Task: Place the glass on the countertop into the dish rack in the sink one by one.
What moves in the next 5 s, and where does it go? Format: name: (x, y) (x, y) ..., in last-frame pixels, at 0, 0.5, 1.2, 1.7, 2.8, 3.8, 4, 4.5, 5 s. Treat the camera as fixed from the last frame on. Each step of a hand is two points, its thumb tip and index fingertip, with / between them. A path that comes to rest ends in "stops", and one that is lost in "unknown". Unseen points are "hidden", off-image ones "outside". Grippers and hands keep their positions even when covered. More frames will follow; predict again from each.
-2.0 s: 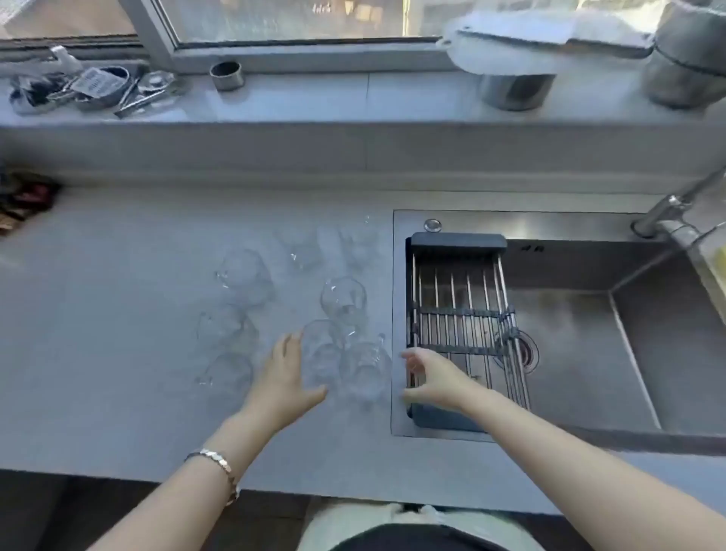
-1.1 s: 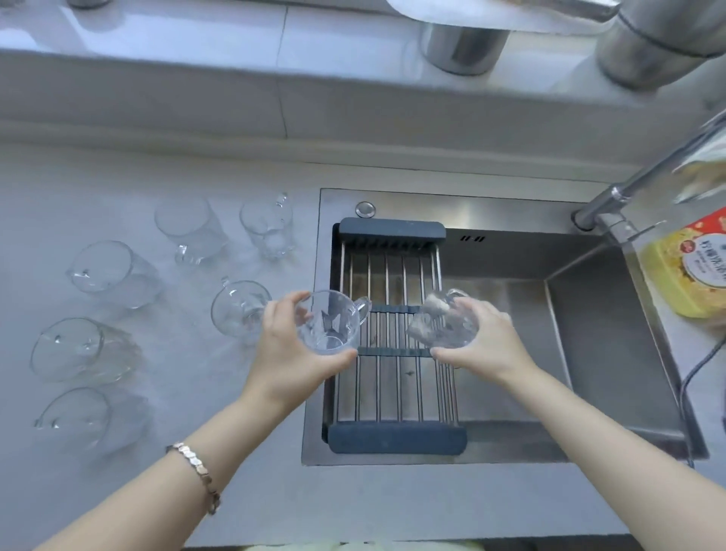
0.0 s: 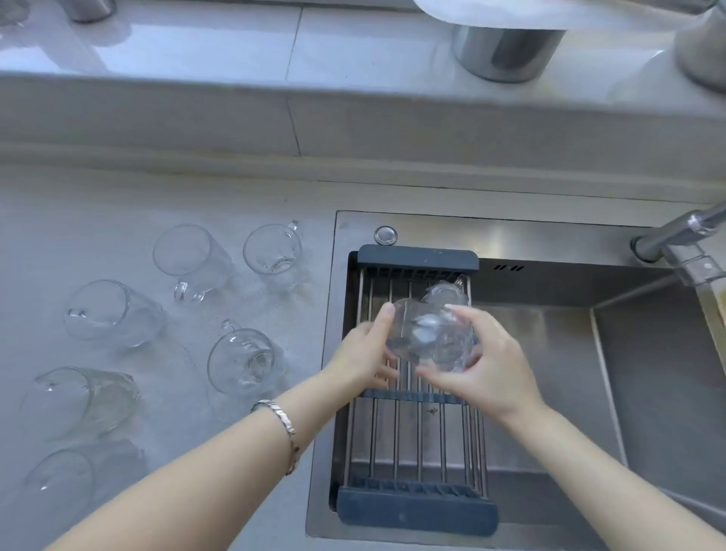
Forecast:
small clear glass mug: (429, 336) (384, 293) stops
small clear glass mug: (275, 255) (275, 255) (280, 257) (381, 370) (382, 335) stops
small clear glass mug: (245, 362) (245, 362) (250, 358) (249, 360) (414, 400) (441, 346) (427, 346) (437, 349) (437, 349)
left hand: (394, 306)/(404, 334) (339, 399)/(334, 387) (272, 387)/(251, 315) (269, 380)/(246, 316) (408, 391)/(386, 349) (318, 394)/(325, 387) (293, 394)/(300, 380) (119, 344)/(65, 283) (130, 328)/(90, 272)
right hand: (413, 365)/(435, 302) (367, 302)/(402, 280) (252, 296)/(302, 242) (361, 371)/(386, 343) (394, 448)/(422, 373) (424, 350)/(458, 330) (411, 362)/(425, 329) (176, 312)/(221, 241) (179, 289)/(202, 239)

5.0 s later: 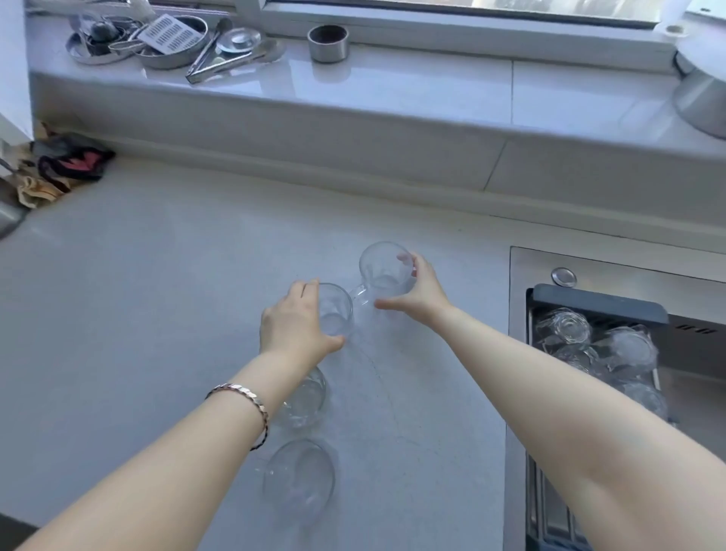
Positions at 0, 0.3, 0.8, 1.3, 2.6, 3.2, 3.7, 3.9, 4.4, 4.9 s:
frosted-base glass mug: (386, 272) (423, 313) (646, 492) (588, 440) (581, 441) stops
frosted-base glass mug: (329, 310) (325, 309) (498, 411) (513, 451) (629, 465) (647, 467) stops
tinted clear glass mug: (302, 398) (302, 398) (302, 398) (302, 398) (302, 398) (302, 398) (382, 431) (552, 513) (601, 531) (586, 521)
frosted-base glass mug: (299, 477) (299, 477) (299, 477) (299, 477) (299, 477) (305, 456) (291, 462) (384, 452) (523, 518) (529, 530)
left hand: (344, 331)/(314, 274) (345, 333)/(309, 288) (541, 453)/(491, 367) (562, 493)/(509, 399) (506, 496)/(509, 484) (335, 475)/(283, 413) (318, 477)/(287, 415) (410, 474)/(387, 405) (559, 550)/(533, 464) outside/(538, 472)
right hand: (377, 301)/(396, 257) (411, 339)/(437, 302) (638, 493)/(659, 458) (580, 448)/(609, 419) (636, 478)/(645, 446) (326, 435)/(331, 360) (365, 475)/(380, 404) (528, 538)/(538, 454) outside/(588, 481) (604, 534)/(583, 493)

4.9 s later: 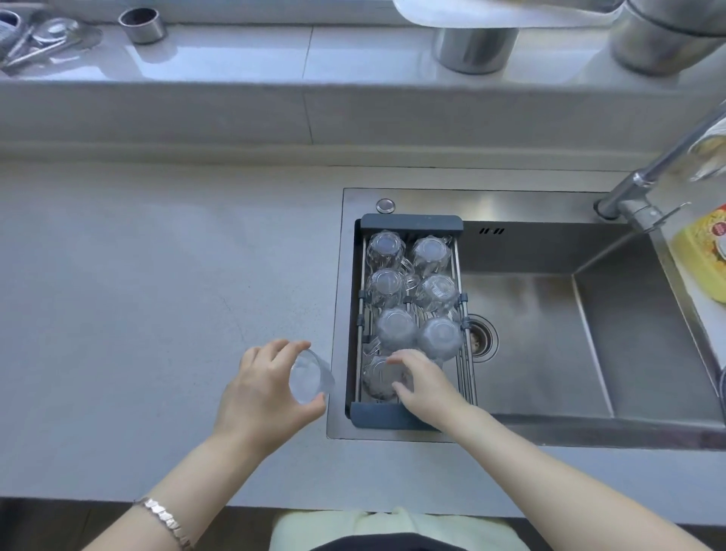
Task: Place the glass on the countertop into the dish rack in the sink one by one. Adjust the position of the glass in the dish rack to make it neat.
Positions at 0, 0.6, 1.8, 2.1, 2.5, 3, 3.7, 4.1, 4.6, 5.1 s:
small clear glass mug: (430, 255) (430, 255) (430, 255) (430, 255) (428, 251) (435, 250) (453, 250) (432, 249) (430, 251) (428, 253)
frosted-base glass mug: (309, 377) (495, 374) (430, 380) stops
left hand: (325, 384)/(309, 334) (444, 355)/(439, 354) (363, 410)/(376, 373) (368, 339)/(376, 319) (373, 247)/(394, 225) (373, 249)/(398, 235) (398, 252)/(385, 236) (392, 264)/(391, 235) (390, 259)/(399, 233) (390, 264)/(400, 226)
right hand: (394, 382)/(385, 358) (490, 411)/(503, 355) (447, 393)/(413, 358) (447, 360)/(427, 343) (421, 250)/(439, 230) (427, 251)/(447, 225) (444, 259)/(457, 226) (419, 254)/(437, 229) (419, 256)/(440, 230) (417, 263)/(436, 233)

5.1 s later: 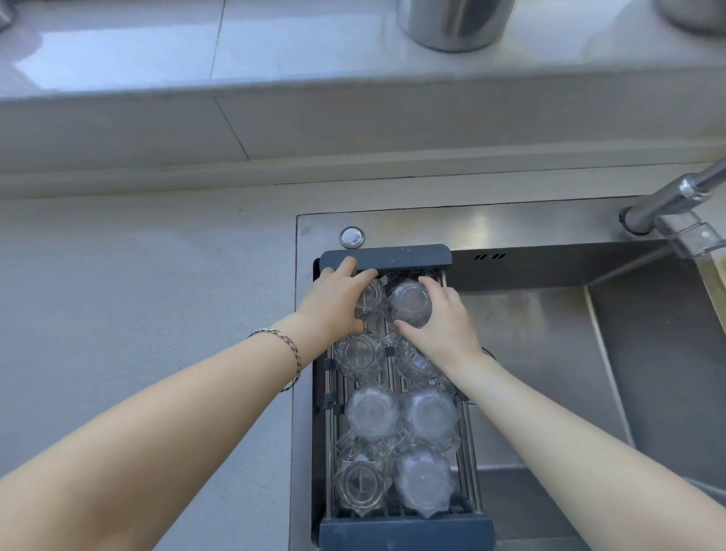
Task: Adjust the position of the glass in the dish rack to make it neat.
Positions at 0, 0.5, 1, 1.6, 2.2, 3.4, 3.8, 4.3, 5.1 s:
frosted-base glass mug: (372, 412) (372, 412) (372, 412) (372, 412) (372, 412) (382, 415) (363, 407) (368, 427) (375, 457)
frosted-base glass mug: (430, 415) (430, 415) (430, 415) (430, 415) (430, 415) (421, 413) (435, 417) (436, 422) (454, 426)
left hand: (361, 321)/(372, 266) (352, 318)/(368, 264) (378, 373)/(376, 325) (360, 366)/(363, 323) (362, 366)/(366, 315) (373, 440)/(392, 383) (379, 416)/(359, 364) (366, 389)/(329, 392) (392, 430)/(396, 417)
right hand: (395, 320)/(418, 274) (394, 315)/(420, 272) (414, 349)/(439, 307) (409, 379)/(414, 316) (429, 371)/(414, 324) (399, 442)/(426, 375) (416, 445)/(433, 374) (420, 449)/(436, 376) (424, 442)/(468, 399)

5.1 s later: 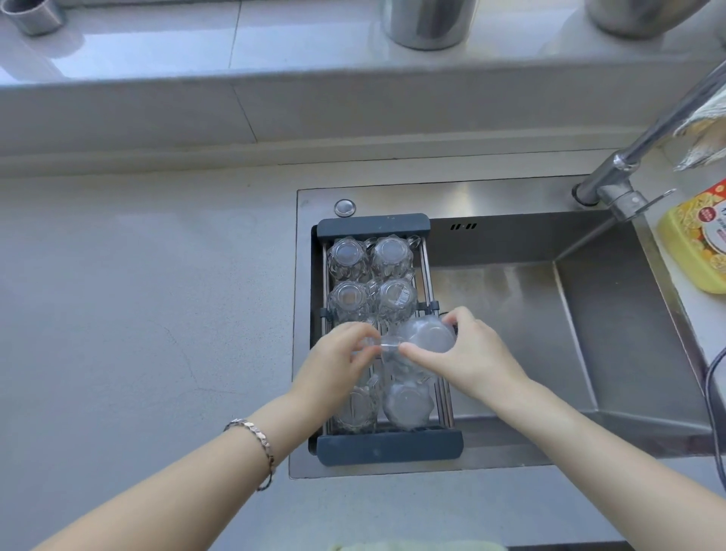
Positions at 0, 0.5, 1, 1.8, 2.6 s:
frosted-base glass mug: (365, 368) (365, 368) (360, 343) (356, 346) (351, 345)
frosted-base glass mug: (424, 340) (409, 375) (404, 339) (398, 343) (399, 345)
left hand: (375, 346)/(379, 338) (383, 330)/(396, 330) (352, 365)/(366, 326) (325, 357)/(368, 325) (358, 417)/(355, 375)
right hand: (399, 345)/(437, 322) (441, 415)/(390, 375) (393, 356)/(405, 307) (389, 360)/(416, 312) (385, 422)/(401, 368)

